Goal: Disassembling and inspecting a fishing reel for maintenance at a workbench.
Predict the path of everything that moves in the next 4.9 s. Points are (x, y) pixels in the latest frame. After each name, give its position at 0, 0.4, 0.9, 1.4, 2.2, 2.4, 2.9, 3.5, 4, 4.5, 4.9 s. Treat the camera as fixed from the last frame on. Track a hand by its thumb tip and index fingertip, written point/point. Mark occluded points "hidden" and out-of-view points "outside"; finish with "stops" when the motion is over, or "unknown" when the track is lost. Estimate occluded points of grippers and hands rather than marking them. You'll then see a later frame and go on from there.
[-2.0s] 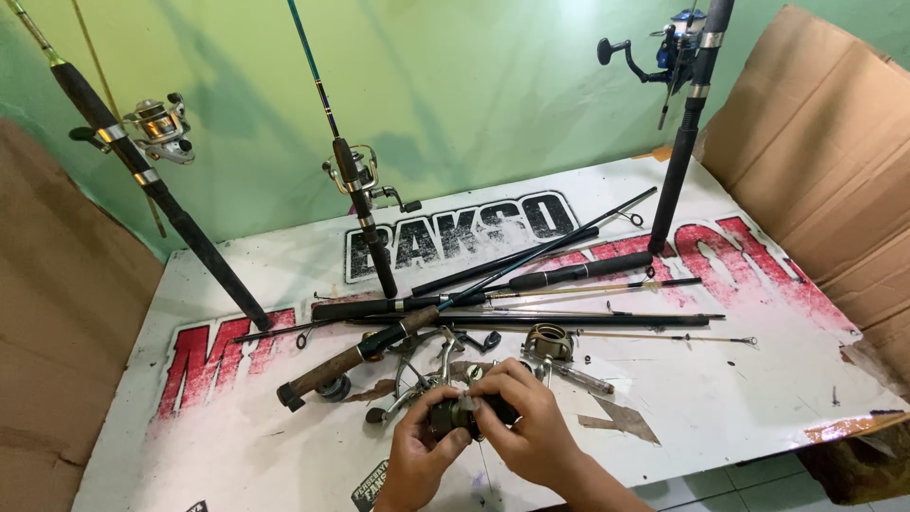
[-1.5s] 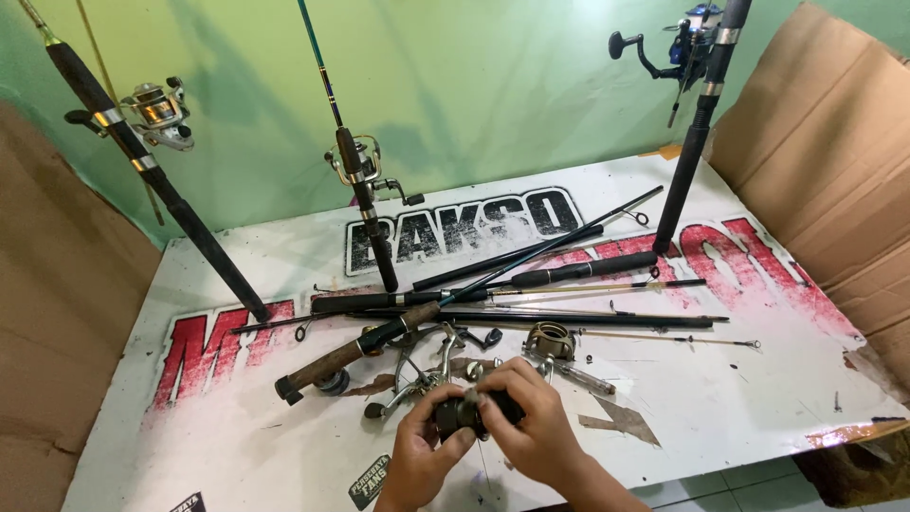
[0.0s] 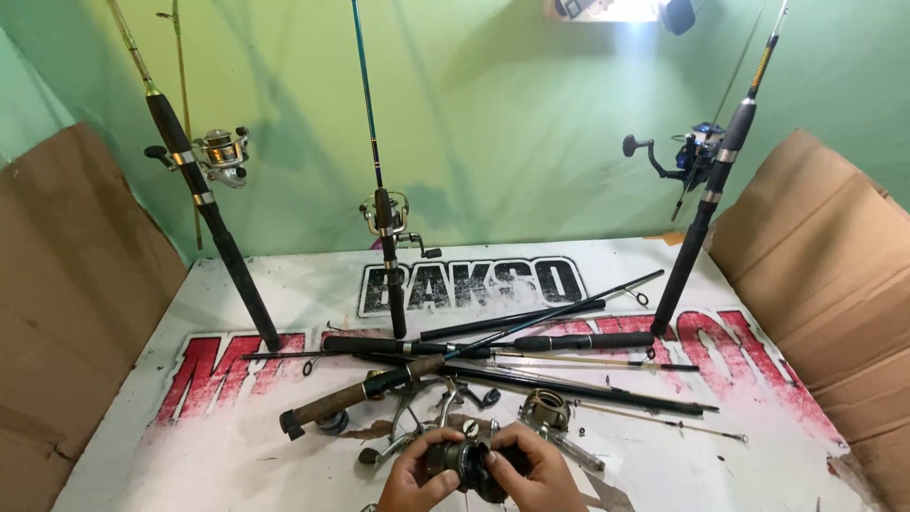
dark metal reel spool: (454, 461) (457, 434) (445, 424) (434, 445) (448, 439) (449, 436) (445, 433) (445, 432) (443, 430) (444, 430) (444, 423)
gray piece of sandpaper: (495, 471) (498, 452) (485, 435) (474, 461) (483, 451) (486, 449) (481, 448) (481, 445) (479, 442) (475, 448) (482, 439)
left hand: (450, 479)/(458, 437) (452, 448)/(457, 413) (449, 443)/(445, 409) (441, 461)/(431, 426) (458, 454)/(445, 426) (456, 449)/(444, 423) (448, 448)/(440, 422) (450, 445)/(440, 419) (449, 445)/(441, 420) (448, 444)/(443, 420) (450, 440)/(439, 414)
right hand: (494, 460)/(491, 455) (487, 453)/(488, 448) (478, 440)/(477, 430) (462, 464)/(461, 449) (475, 453)/(472, 440) (478, 453)/(475, 438) (474, 452)/(470, 437) (473, 449)/(471, 433) (472, 449)/(469, 431) (468, 453)/(466, 436) (476, 445)/(473, 427)

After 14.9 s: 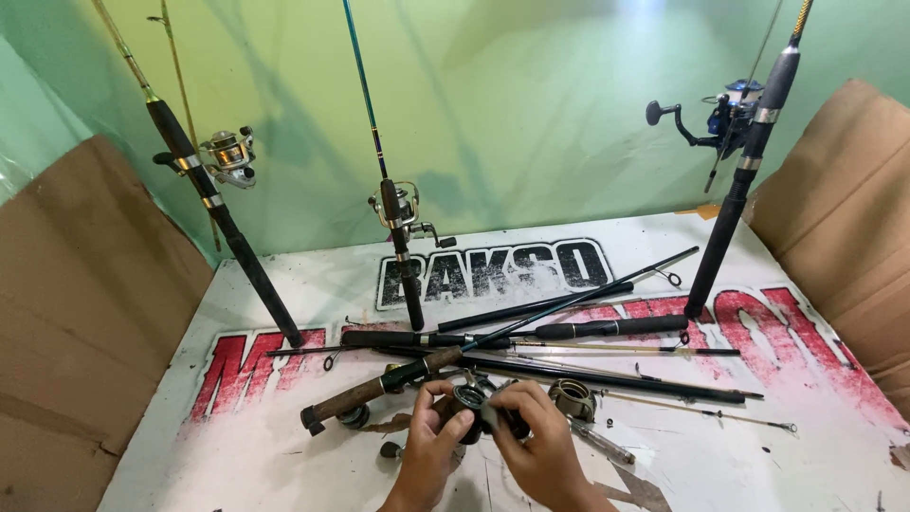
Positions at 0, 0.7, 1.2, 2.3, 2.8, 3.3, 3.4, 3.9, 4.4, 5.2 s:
dark metal reel spool: (459, 405) (460, 400) (464, 399) (464, 397) (463, 401) (463, 402) (465, 404) (463, 406) (470, 422) (460, 402)
left hand: (464, 417)/(456, 391) (466, 415)/(457, 390) (471, 412)/(461, 388) (470, 409)/(464, 386) (476, 418)/(468, 386) (476, 419)/(467, 388) (479, 423)/(468, 391) (474, 422)/(466, 390) (485, 442)/(479, 405) (455, 421)/(455, 388)
right hand: (492, 424)/(490, 408) (492, 420)/(486, 405) (489, 421)/(485, 406) (489, 421)/(485, 407) (488, 427)/(479, 413) (490, 430)/(482, 417) (490, 423)/(485, 413) (493, 429)/(486, 416) (499, 400)/(493, 399) (495, 421)/(493, 416)

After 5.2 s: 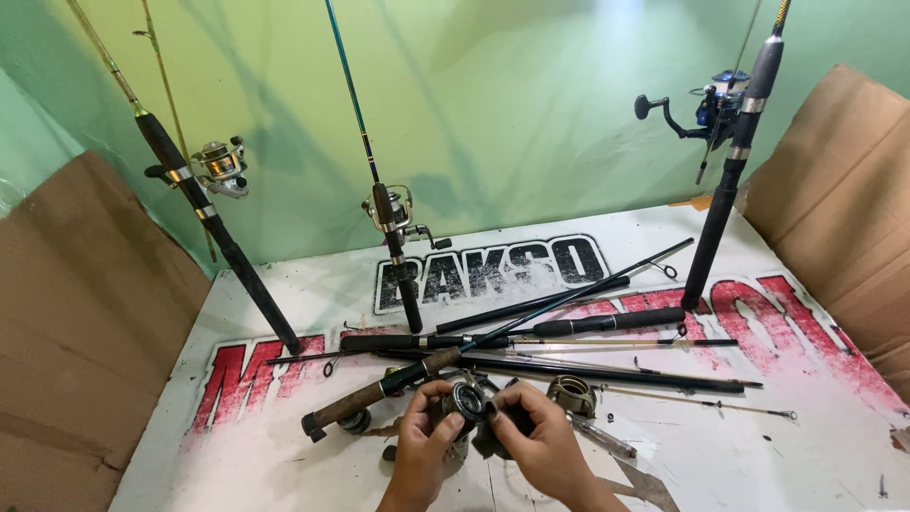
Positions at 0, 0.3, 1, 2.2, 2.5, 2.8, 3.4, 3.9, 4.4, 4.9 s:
left hand: (455, 422)/(454, 389) (454, 419)/(455, 387) (467, 433)/(471, 403) (457, 419)/(458, 390) (459, 419)/(459, 387) (461, 419)/(461, 388) (459, 409)/(460, 384) (469, 413)/(465, 385) (471, 418)/(462, 388) (475, 425)/(467, 394)
right hand: (494, 420)/(492, 415) (493, 420)/(490, 416) (489, 425)/(479, 414) (497, 430)/(488, 415) (493, 432)/(484, 414) (488, 430)/(482, 418) (487, 424)/(479, 415) (483, 420)/(480, 404) stops

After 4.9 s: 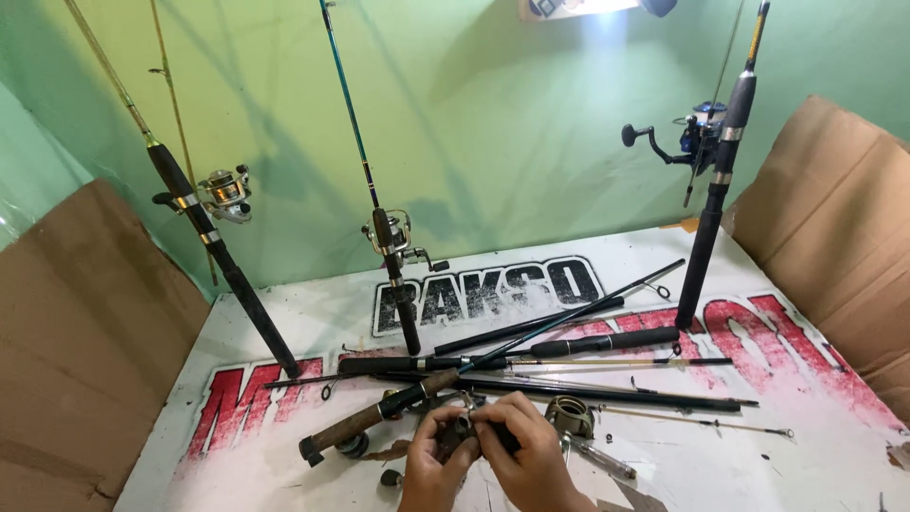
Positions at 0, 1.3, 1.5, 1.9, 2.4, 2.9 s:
gray piece of sandpaper: (493, 431) (500, 423) (499, 430) (480, 419) stops
left hand: (474, 446)/(466, 414) (455, 440)/(463, 415) (467, 454)/(473, 428) (463, 453)/(466, 425) (460, 443)/(463, 415) (464, 442)/(466, 416)
right hand: (480, 431)/(474, 422) (496, 432)/(487, 419) (496, 435)/(481, 420) (491, 439)/(477, 429) (484, 454)/(472, 440) (489, 454)/(475, 444)

